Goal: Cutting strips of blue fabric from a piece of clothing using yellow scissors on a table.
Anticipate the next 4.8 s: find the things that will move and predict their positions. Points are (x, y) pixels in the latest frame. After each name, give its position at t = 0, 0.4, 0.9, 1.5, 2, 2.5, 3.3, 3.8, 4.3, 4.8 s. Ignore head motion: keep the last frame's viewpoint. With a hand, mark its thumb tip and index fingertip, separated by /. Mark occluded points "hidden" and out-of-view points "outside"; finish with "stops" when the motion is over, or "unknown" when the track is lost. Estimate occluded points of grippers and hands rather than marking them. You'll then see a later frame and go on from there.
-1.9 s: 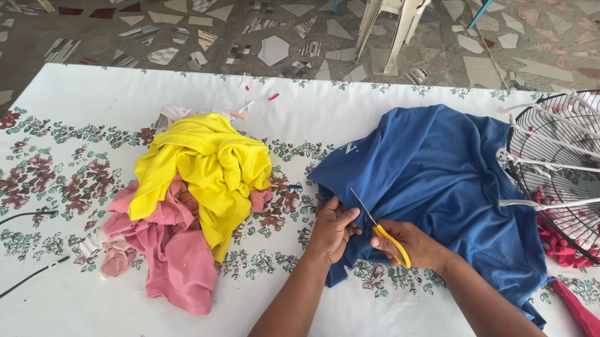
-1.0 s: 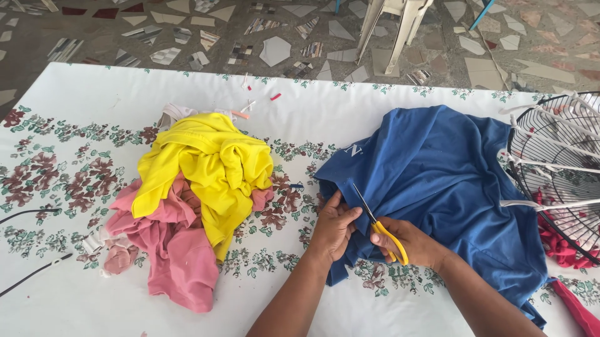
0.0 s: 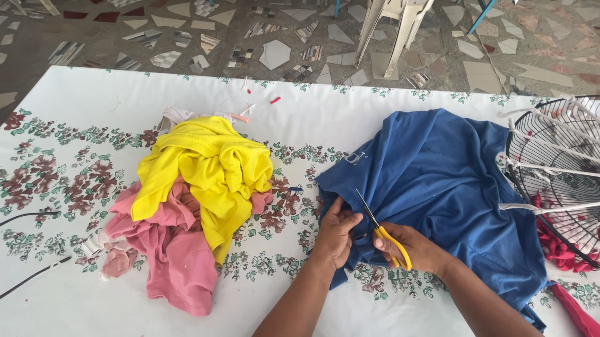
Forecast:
left hand: (360, 217)/(353, 192) (361, 216)/(343, 193) (360, 208)/(352, 191) (365, 217)/(344, 192) (355, 206)/(355, 193) (354, 201)/(342, 183) (360, 213)/(349, 189) (352, 202)/(343, 186) (350, 208)/(346, 189) (354, 203)/(347, 190)
right hand: (375, 240)/(375, 250) (373, 243)/(383, 252) (376, 247)/(385, 255) (374, 239)/(380, 248) (378, 246)/(387, 255) (373, 246)/(383, 253) (368, 238)/(374, 249) stops

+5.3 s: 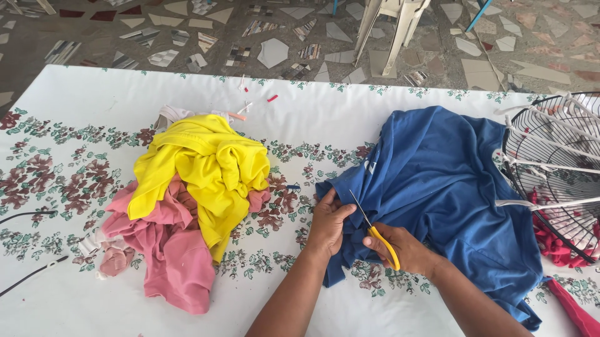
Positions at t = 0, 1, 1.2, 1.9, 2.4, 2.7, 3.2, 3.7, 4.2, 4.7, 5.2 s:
blue T-shirt with white lettering: (436, 193) (435, 193) (434, 193) (435, 194) (436, 179) (420, 199) (402, 214) (385, 162) (388, 151) (405, 164) (406, 167)
yellow-handled scissors: (373, 229) (371, 230) (372, 229) (371, 226) (405, 191) (445, 160) (424, 161) (462, 175) (400, 187) (407, 212) (378, 260)
left hand: (359, 205)/(342, 182) (353, 207)/(352, 189) (352, 204)/(353, 199) (337, 181)/(353, 192) (336, 185)/(338, 186) (339, 210)/(350, 201) (351, 215)/(357, 214) (350, 225)/(355, 223) (358, 222)/(363, 218) (355, 214)/(366, 217) (339, 208)/(343, 201)
right hand: (365, 239)/(372, 249) (363, 241)/(369, 250) (365, 239)/(372, 252) (365, 236)/(367, 245) (391, 209)/(404, 193) (431, 173)/(453, 160) (412, 171)/(409, 166) (448, 188)/(452, 173) (409, 207)/(407, 182) (395, 234)/(401, 214) (373, 272)/(377, 282)

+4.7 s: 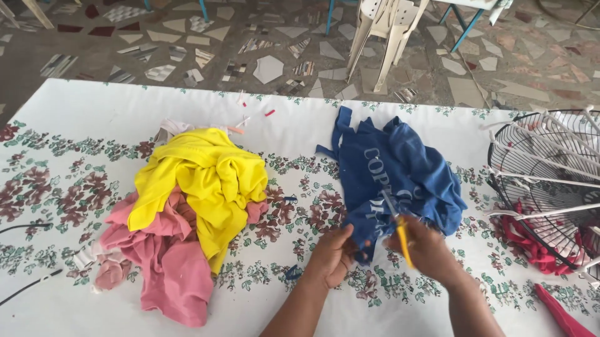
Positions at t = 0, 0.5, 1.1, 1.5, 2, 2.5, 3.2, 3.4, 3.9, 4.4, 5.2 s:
yellow-handled scissors: (399, 224) (372, 271) (362, 270) (364, 273) (365, 277) (364, 275) (363, 275) (365, 274) (366, 272) (366, 271) (370, 269)
left hand: (349, 226)/(360, 230) (334, 220)/(338, 214) (345, 235)/(347, 222) (340, 239)/(348, 241) (352, 256)/(358, 235) (353, 256)/(357, 230) (350, 255)/(347, 219) (350, 259)/(349, 219) (353, 262)/(362, 233) (354, 246)/(361, 229) (358, 254)/(361, 219)
right hand: (388, 245)/(393, 226) (368, 282)/(371, 293) (352, 279)/(353, 286) (355, 282)/(352, 286) (355, 287)/(351, 286) (353, 286)/(353, 288) (351, 286)/(354, 293) (353, 284)/(354, 291) (355, 282)/(358, 290) (355, 282)/(359, 291) (358, 278)/(360, 284)

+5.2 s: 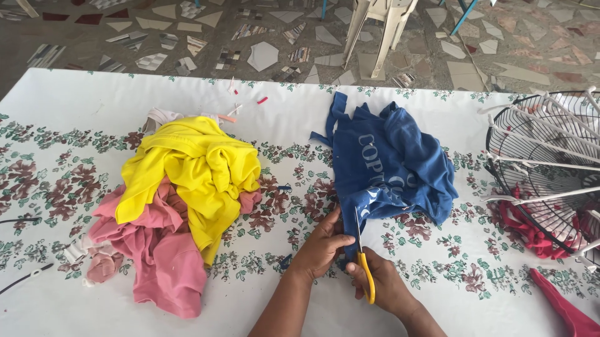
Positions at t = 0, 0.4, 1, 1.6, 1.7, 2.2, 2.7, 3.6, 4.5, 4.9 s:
left hand: (349, 241)/(353, 205) (349, 242)/(350, 201) (353, 238)/(354, 204) (349, 237)/(348, 204) (350, 240)/(350, 205) (349, 242)/(355, 207) (346, 243)/(346, 201) (356, 229)/(359, 207) (356, 230)/(351, 199) (351, 220)/(355, 210)
right hand: (349, 265)/(352, 270) (348, 265)/(353, 275) (351, 262)/(352, 268) (349, 262)/(352, 273) (351, 258)/(352, 269) (351, 258)/(352, 270) (350, 261)/(353, 276) (356, 253)/(353, 266) (352, 247)/(351, 260) (350, 253)/(352, 271)

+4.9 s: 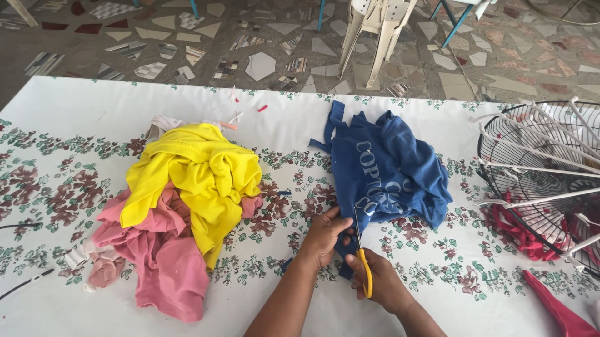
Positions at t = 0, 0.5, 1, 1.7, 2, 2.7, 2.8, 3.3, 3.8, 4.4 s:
yellow-handled scissors: (361, 251) (360, 239) (360, 234) (360, 230) (361, 240) (367, 237) (368, 241) (371, 243) (368, 253) (365, 246)
left hand: (350, 222)/(354, 213) (350, 228)/(350, 200) (346, 232)/(349, 204) (348, 236)/(356, 208) (345, 216)/(348, 201) (350, 230)/(351, 200) (353, 236)/(356, 205) (355, 215)/(360, 200) (349, 226)/(349, 189) (348, 232)/(353, 202)
right hand: (350, 254)/(352, 273) (350, 244)/(351, 261) (348, 238)/(352, 257) (349, 233)/(352, 253) (350, 246)/(355, 263) (356, 240)/(356, 259) (358, 245)/(357, 261) (362, 246)/(361, 263) (357, 261)/(358, 272) (353, 255)/(356, 266)

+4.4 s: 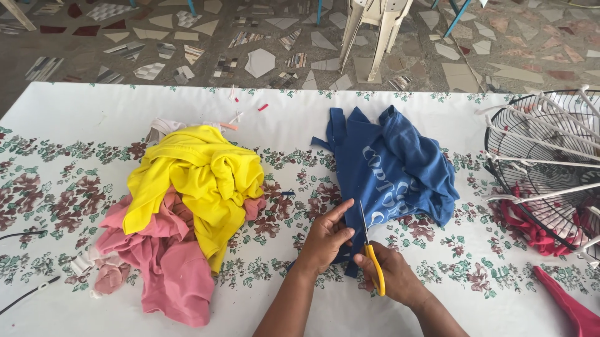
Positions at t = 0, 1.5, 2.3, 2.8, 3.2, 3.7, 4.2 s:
left hand: (351, 234)/(355, 203) (359, 248)/(356, 210) (362, 257)/(355, 218) (358, 239)/(349, 208) (356, 214)/(356, 209) (356, 214)/(357, 200) (361, 217)/(361, 211)
right hand: (356, 256)/(360, 267) (365, 259)/(368, 277) (363, 253)/(366, 269) stops

